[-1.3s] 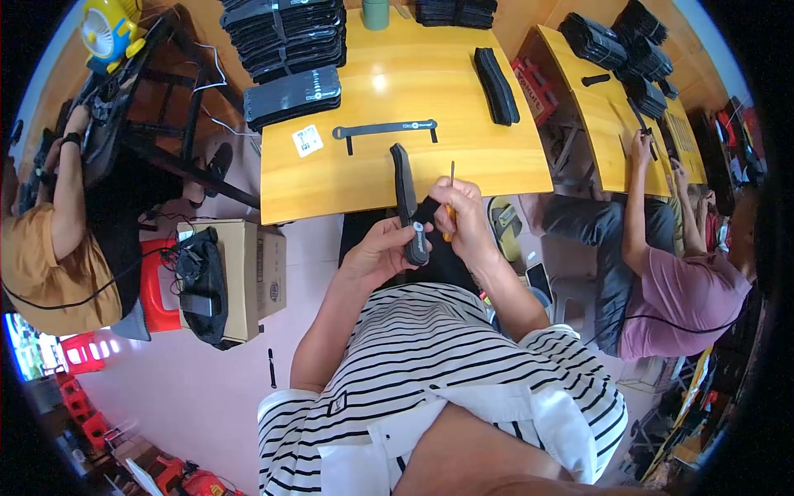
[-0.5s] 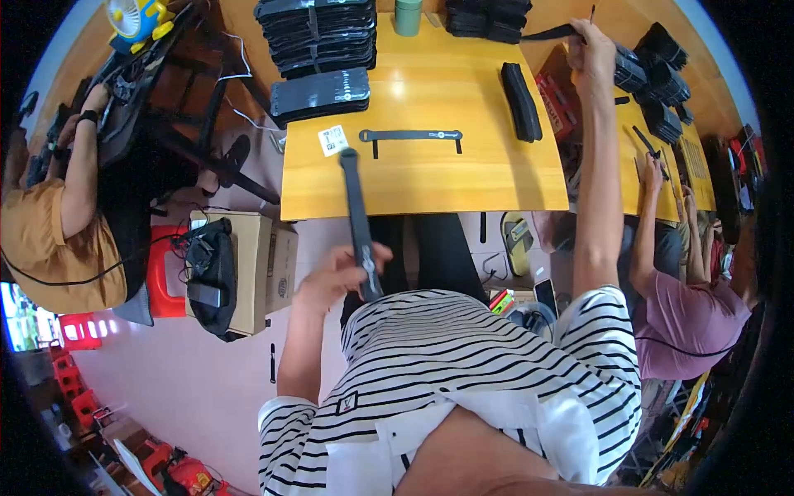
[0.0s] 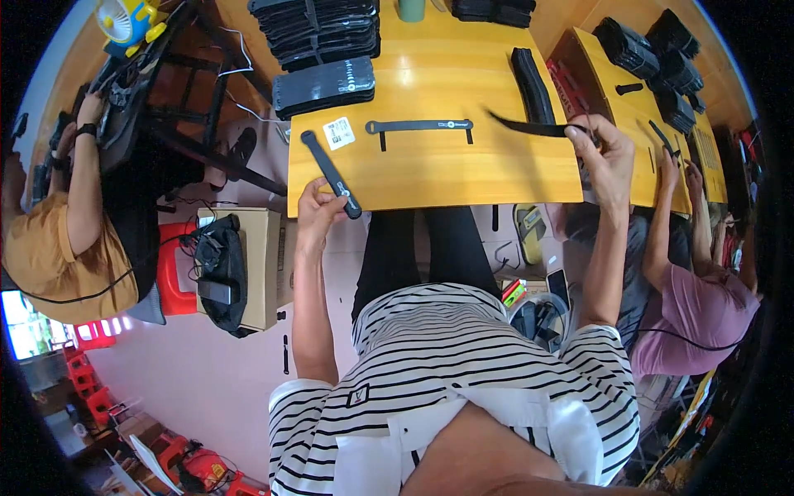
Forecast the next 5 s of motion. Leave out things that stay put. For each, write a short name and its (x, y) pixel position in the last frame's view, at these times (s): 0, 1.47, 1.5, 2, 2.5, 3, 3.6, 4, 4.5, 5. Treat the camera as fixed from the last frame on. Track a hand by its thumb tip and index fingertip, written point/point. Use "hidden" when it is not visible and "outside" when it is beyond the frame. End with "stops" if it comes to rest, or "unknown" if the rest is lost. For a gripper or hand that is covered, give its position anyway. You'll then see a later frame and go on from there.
stack of black straps with white logo: (331, 175) (322, 154) stops
black strap with white logo: (533, 128) (436, 181) (436, 179) (429, 131) (426, 122) stops
orange-handled screwdriver: hidden (509, 195) (510, 195) (496, 139) (489, 136) (487, 139) (486, 139) (484, 138) stops
left hand: (342, 195)/(335, 182) (382, 177)/(395, 180) (378, 176)/(390, 178) (366, 137)/(367, 138) (370, 132)/(368, 133) (368, 135)/(367, 136) stops
right hand: (570, 131)/(571, 131) (491, 191)/(490, 195) (491, 189)/(491, 193) (477, 137)/(478, 145) stops

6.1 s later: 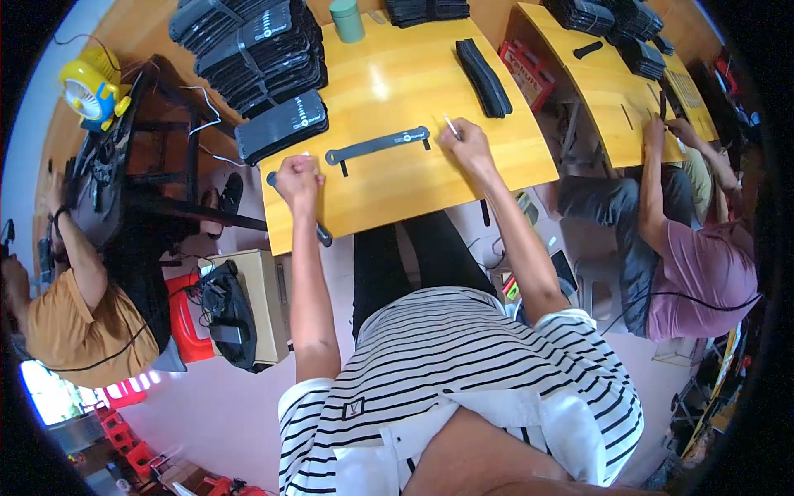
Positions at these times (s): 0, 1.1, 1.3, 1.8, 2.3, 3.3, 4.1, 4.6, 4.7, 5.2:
stack of black straps with white logo: (315, 226) (336, 197) (342, 195) (296, 215) (283, 221) (355, 271) (295, 217) (307, 238) (298, 223) (315, 198)
orange-handled screwdriver: (457, 134) (382, 228) (397, 232) (377, 238) (369, 236) (382, 248) (406, 240) (409, 241) (410, 241) (381, 229)
left hand: (309, 156)/(310, 161) (346, 218)/(347, 215) (347, 218)/(357, 211) (334, 224)/(331, 212) (338, 228)/(322, 213) (362, 230)/(348, 217) (359, 219)/(351, 204) (362, 229)/(357, 214) (358, 226)/(351, 210) (342, 217)/(347, 206)
right hand: (443, 132)/(448, 135) (371, 239)/(367, 220) (375, 231)/(368, 219) (383, 241)/(367, 216) (378, 244)/(363, 217) (372, 234)/(359, 210) (385, 219)/(369, 208) (390, 224)/(374, 216) (391, 224)/(375, 218) (393, 232)/(375, 215)

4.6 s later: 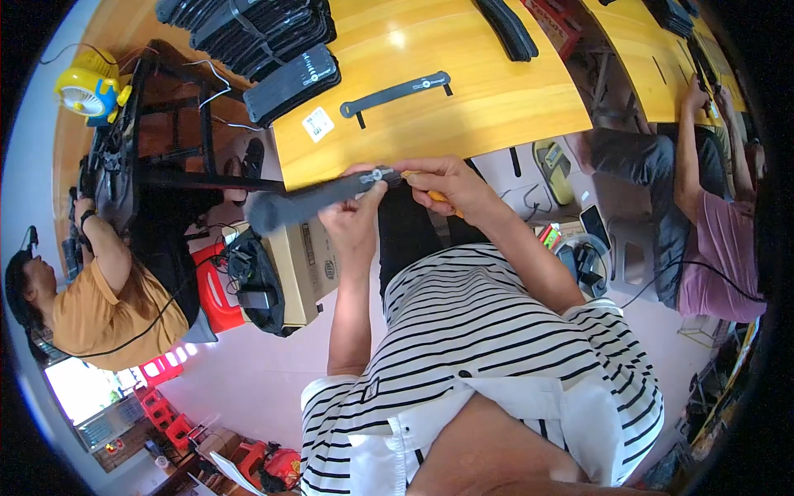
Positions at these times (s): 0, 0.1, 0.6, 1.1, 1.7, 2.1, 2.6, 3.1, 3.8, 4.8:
stack of black straps with white logo: (323, 196) (311, 181) (329, 153) (369, 146) (383, 148) (418, 171) (414, 169) (425, 223) (326, 168) (317, 169)
black strap with white logo: hidden hidden hidden hidden hidden (433, 169) (416, 185) (506, 23) (507, 112) (424, 186)
orange-handled screwdriver: (433, 193) (434, 194) (401, 181) (422, 198) (444, 184) (460, 147) (432, 174) outside hidden hidden
left hand: (381, 182)/(374, 166) (377, 180)/(368, 163) (359, 171)/(364, 159) (400, 202)/(401, 176) (408, 193)/(415, 177) (434, 227)/(439, 201) (424, 193)/(430, 171) (416, 268)/(428, 256) (337, 178)/(329, 172) (409, 166)/(426, 170)
right hand: (412, 176)/(394, 168) (412, 176)/(395, 170) (414, 184)/(393, 166) (436, 203)/(409, 196) (428, 198)/(422, 185) (438, 154)/(440, 151) (423, 181)/(421, 180) outside (534, 87)/(531, 83) (478, 182)/(474, 170)

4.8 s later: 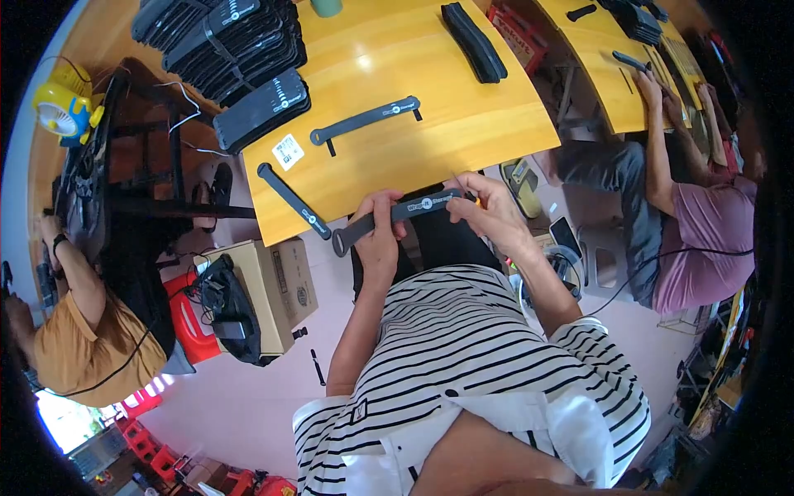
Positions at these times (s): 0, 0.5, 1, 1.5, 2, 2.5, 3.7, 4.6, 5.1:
black strap with white logo: (397, 212) (381, 186) (366, 127) (366, 124) (368, 124) (367, 125) (366, 122) stops
orange-handled screwdriver: hidden (472, 169) (441, 101) (437, 105) (441, 105) (438, 107) (438, 106) (436, 103) (481, 155)
left hand: (381, 193)/(398, 196) (327, 194)/(335, 197) (316, 149)/(315, 149) (320, 144)/(318, 145) (323, 146)/(319, 146) (318, 146)/(317, 148) (319, 145)/(316, 148) (316, 141)/(310, 146) (292, 191)/(279, 206)
right hand: (450, 206)/(446, 194) (454, 170)/(452, 173) (423, 109)/(428, 114) (425, 111)/(427, 116) (427, 113)/(430, 117) (424, 112)/(428, 117) (425, 112)/(431, 117) (428, 107)/(435, 110) (466, 151)/(464, 148)

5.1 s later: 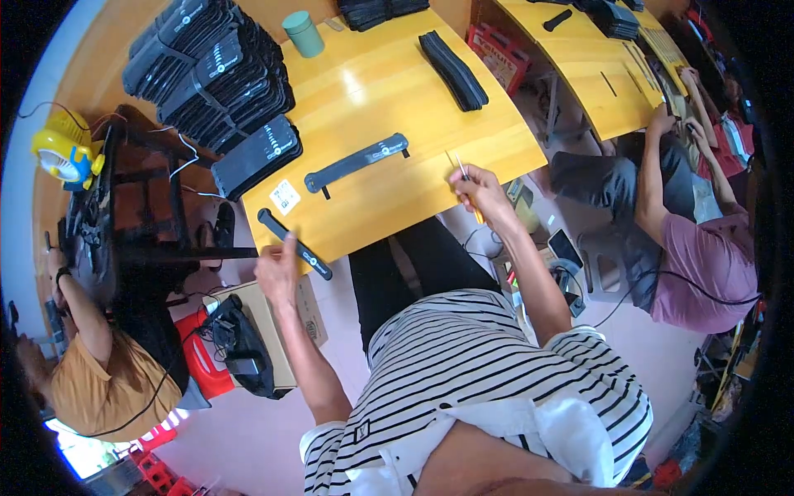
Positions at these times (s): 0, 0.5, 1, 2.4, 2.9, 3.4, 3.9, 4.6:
stack of black straps with white logo: (295, 244) (310, 263) (313, 250) (290, 248) (294, 253) (305, 245) (310, 239) (296, 247)
orange-handled screwdriver: (469, 186) (396, 260) (407, 253) (387, 255) (390, 247) (397, 253) (399, 255) (389, 245)
left hand: (293, 236)/(281, 250) (326, 258)/(320, 260) (330, 252)/(334, 241) (328, 247)/(326, 235) (359, 246)/(351, 232) (334, 248)/(342, 237) (340, 247)/(348, 236) (359, 243)/(351, 231)
right hand: (454, 184)/(452, 181) (380, 266)/(380, 254) (392, 225)/(377, 239) (394, 261)/(373, 237) (397, 251)/(376, 228) (411, 255)/(381, 234) (414, 256)/(383, 237) (405, 247)/(382, 228)

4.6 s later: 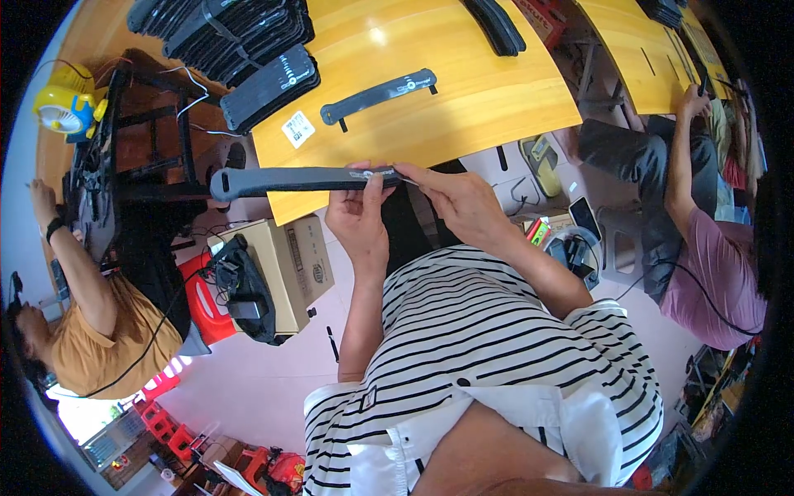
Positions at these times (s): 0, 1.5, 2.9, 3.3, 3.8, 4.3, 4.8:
stack of black straps with white logo: (304, 179) (379, 218) (299, 157) (319, 143) (340, 144) (354, 151) (377, 155)
orange-handled screwdriver: (409, 182) (402, 181) (410, 173) (407, 178) (404, 184) (411, 188) (447, 197)
left hand: (376, 177)/(368, 163) (382, 184)/(377, 167) (351, 168)/(361, 155) (347, 160)/(364, 152) (379, 175)/(379, 155) (391, 196)/(391, 166) (415, 206)/(415, 182)
right hand: (427, 187)/(402, 163) (405, 180)/(388, 159) (412, 172)/(390, 161) (421, 176)/(393, 156) (416, 186)/(393, 168) (423, 196)/(397, 189) (425, 205)/(424, 198)

